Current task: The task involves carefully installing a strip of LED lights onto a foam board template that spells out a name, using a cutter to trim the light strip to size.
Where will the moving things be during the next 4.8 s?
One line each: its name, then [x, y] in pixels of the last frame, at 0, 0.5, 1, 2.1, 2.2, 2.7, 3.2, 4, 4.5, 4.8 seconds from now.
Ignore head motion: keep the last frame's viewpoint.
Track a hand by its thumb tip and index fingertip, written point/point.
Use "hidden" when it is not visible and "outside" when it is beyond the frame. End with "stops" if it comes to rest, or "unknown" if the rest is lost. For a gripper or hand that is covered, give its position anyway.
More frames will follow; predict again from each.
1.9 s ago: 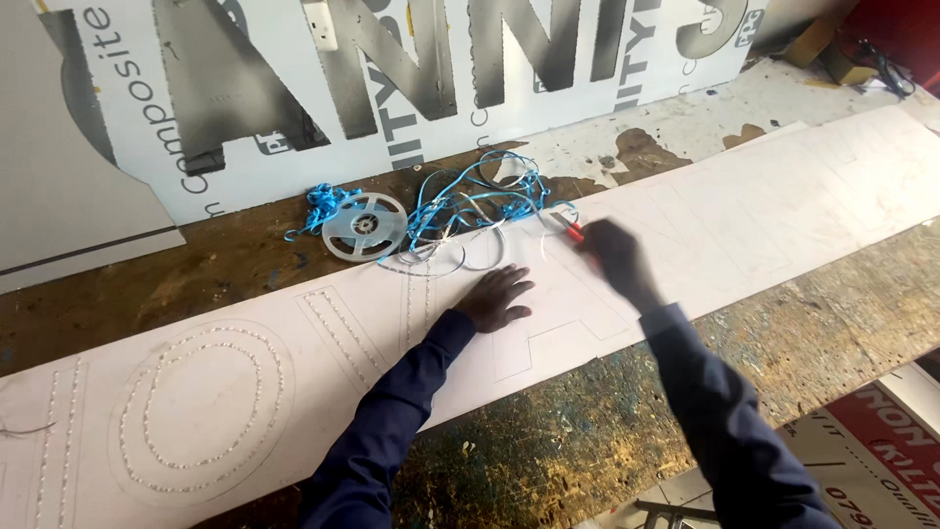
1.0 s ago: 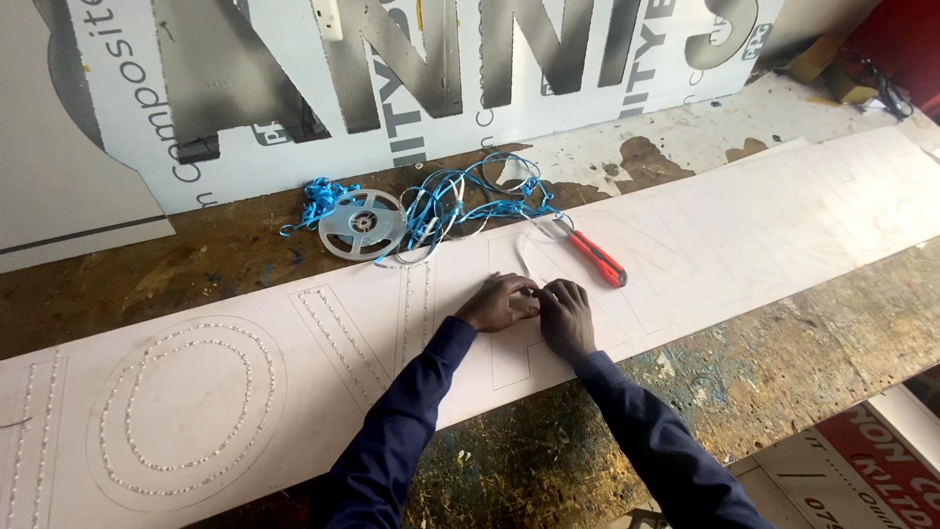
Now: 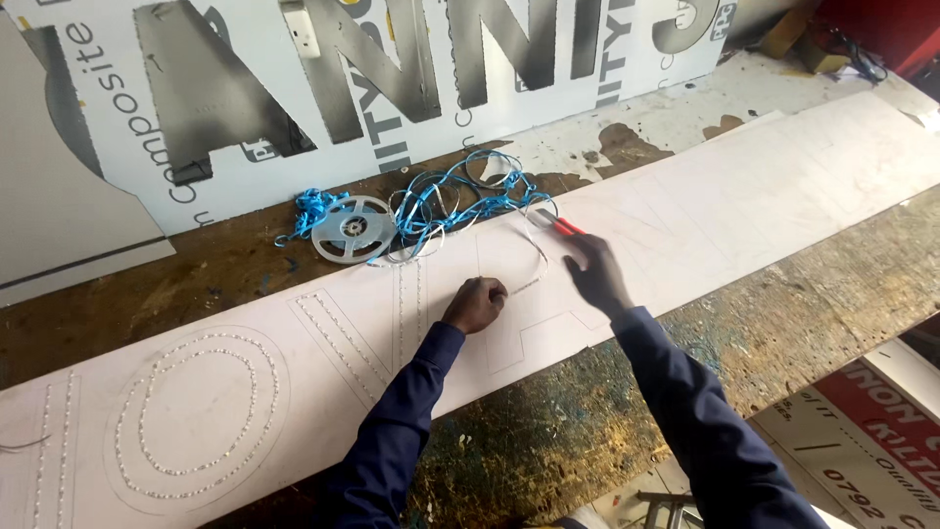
left hand: [501, 295]/[508, 292] [501, 307]/[507, 307] [509, 309]/[509, 298] [507, 311]/[507, 306] [510, 312]/[508, 310] [510, 310]/[511, 308] [508, 305]/[511, 306] stops
right hand: [565, 258]/[564, 237] [515, 300]/[514, 301] [524, 311]/[523, 312] [526, 316]/[525, 314] [526, 316]/[524, 313] [525, 312]/[524, 311] stops

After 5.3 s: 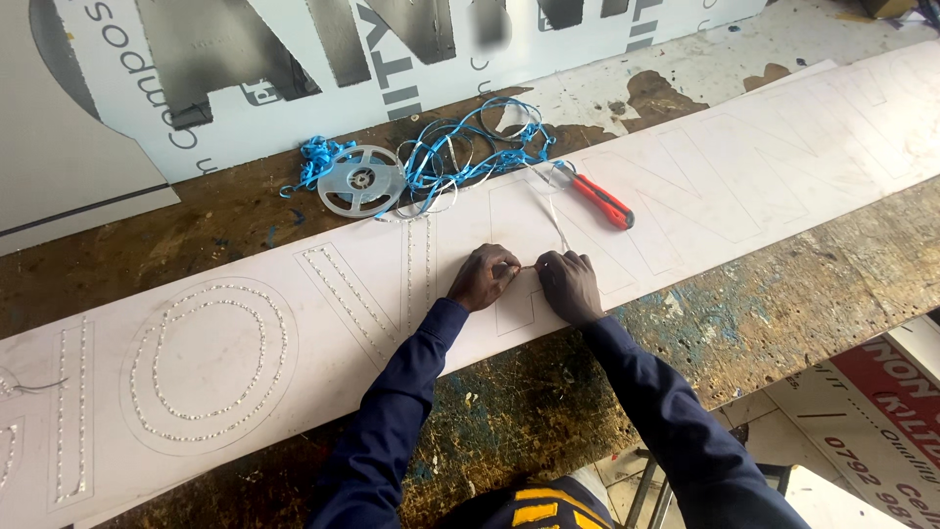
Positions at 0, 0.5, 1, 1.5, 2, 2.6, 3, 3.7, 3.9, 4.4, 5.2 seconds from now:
left hand: [518, 267]/[521, 268] [519, 273]/[523, 271] [500, 256]/[509, 243] [511, 304]/[514, 297] [516, 316]/[509, 315] [521, 277]/[530, 270] [499, 229]/[502, 203] [492, 315]/[498, 310] [492, 342]/[502, 318] [539, 307]/[544, 278] [609, 307]/[616, 287]
right hand: [538, 266]/[540, 265] [540, 268]/[541, 265] [541, 270]/[541, 267] [546, 266]/[544, 263] [545, 269]/[543, 265] [543, 263]/[544, 257] [544, 260]/[544, 248] [547, 264]/[542, 254] [548, 265]/[542, 251] [578, 244]/[571, 229] [602, 223]/[597, 207]

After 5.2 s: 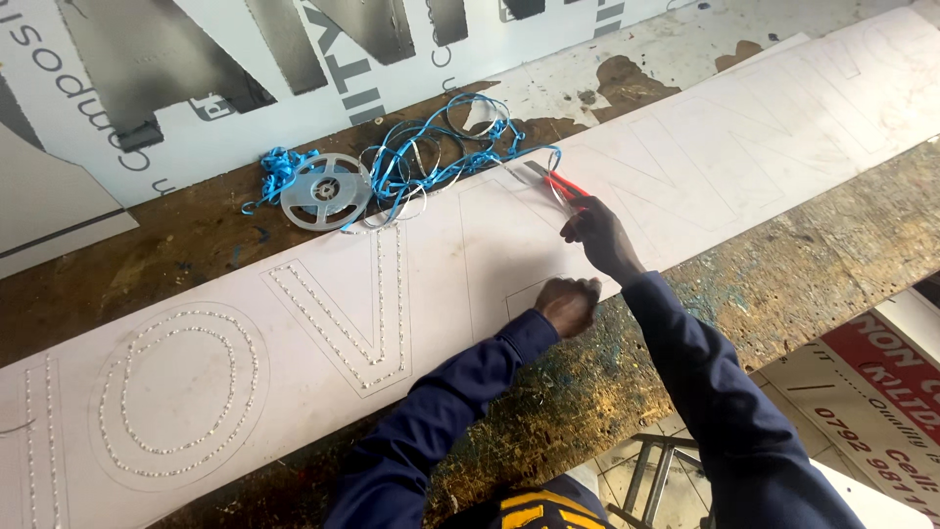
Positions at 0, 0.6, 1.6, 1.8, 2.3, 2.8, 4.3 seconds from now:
left hand: [584, 305]/[592, 283] [475, 200]/[492, 186] [509, 311]/[515, 278] [528, 302]/[537, 271] [493, 211]/[496, 193] [474, 214]/[476, 216] [475, 184]/[478, 181]
right hand: [572, 219]/[566, 203] [569, 228]/[562, 213] [562, 236]/[552, 228] [563, 237]/[554, 228] [564, 236]/[557, 224] [486, 240]/[478, 221] [478, 237]/[474, 220]

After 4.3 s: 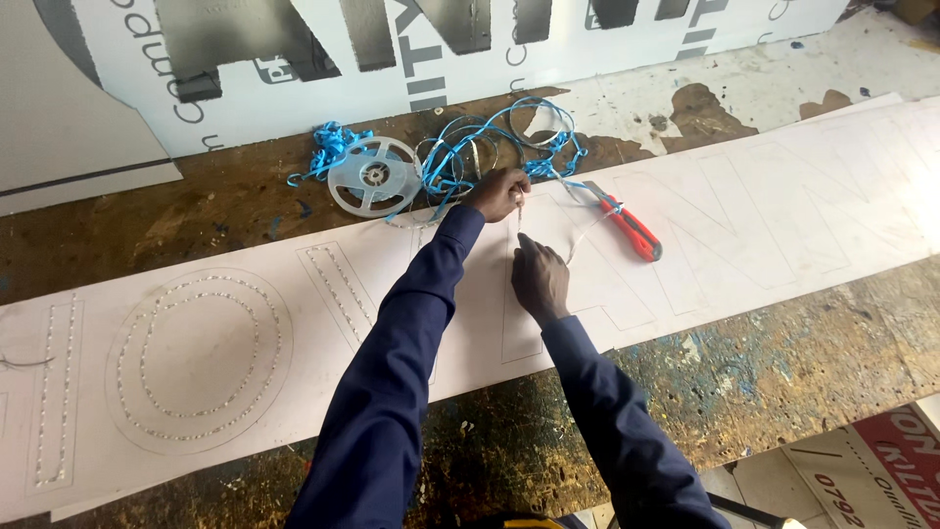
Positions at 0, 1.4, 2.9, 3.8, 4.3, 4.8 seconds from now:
left hand: [524, 195]/[528, 193] [515, 198]/[519, 205] [504, 210]/[518, 210] stops
right hand: [520, 252]/[519, 234] [509, 255]/[511, 238] [517, 262]/[515, 247] [516, 287]/[511, 269] stops

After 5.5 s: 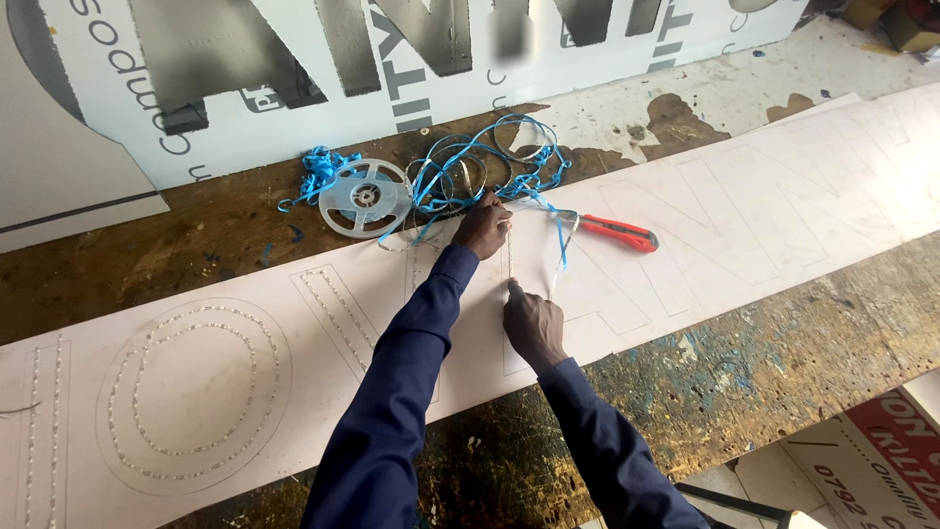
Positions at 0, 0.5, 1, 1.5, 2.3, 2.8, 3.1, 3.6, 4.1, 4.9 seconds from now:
left hand: [508, 224]/[512, 218] [507, 228]/[511, 224] [515, 245]/[512, 223] [512, 269]/[514, 247] [513, 271]/[514, 250] [511, 261]/[514, 249] [513, 263]/[514, 251] [512, 264]/[513, 251] [514, 282]/[515, 257] [513, 301]/[514, 271]
right hand: [515, 301]/[510, 282] [514, 305]/[507, 282] [514, 309]/[508, 282] [513, 308]/[506, 282] [516, 315]/[514, 292] [516, 315]/[510, 296] [516, 327]/[511, 303] [514, 331]/[510, 304] [514, 336]/[510, 304] [514, 350]/[511, 331]

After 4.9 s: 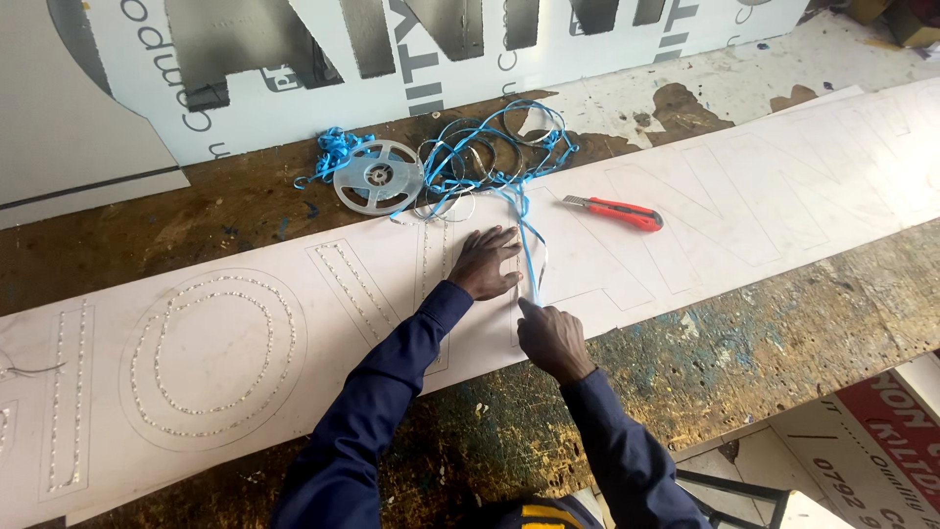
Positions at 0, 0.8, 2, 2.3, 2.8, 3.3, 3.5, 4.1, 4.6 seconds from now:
left hand: [520, 276]/[522, 248] [520, 282]/[521, 248] [528, 299]/[521, 252] [525, 300]/[519, 256] [528, 309]/[517, 271] [525, 319]/[518, 278] [526, 324]/[519, 280] [517, 341]/[518, 339] [516, 339]/[516, 337]
right hand: [521, 324]/[517, 306] [519, 334]/[515, 310] [519, 342]/[512, 323] [516, 352]/[511, 327] [516, 366]/[514, 333] [521, 357]/[514, 335] [524, 349]/[525, 340] [529, 352]/[520, 354] [592, 296]/[583, 291]

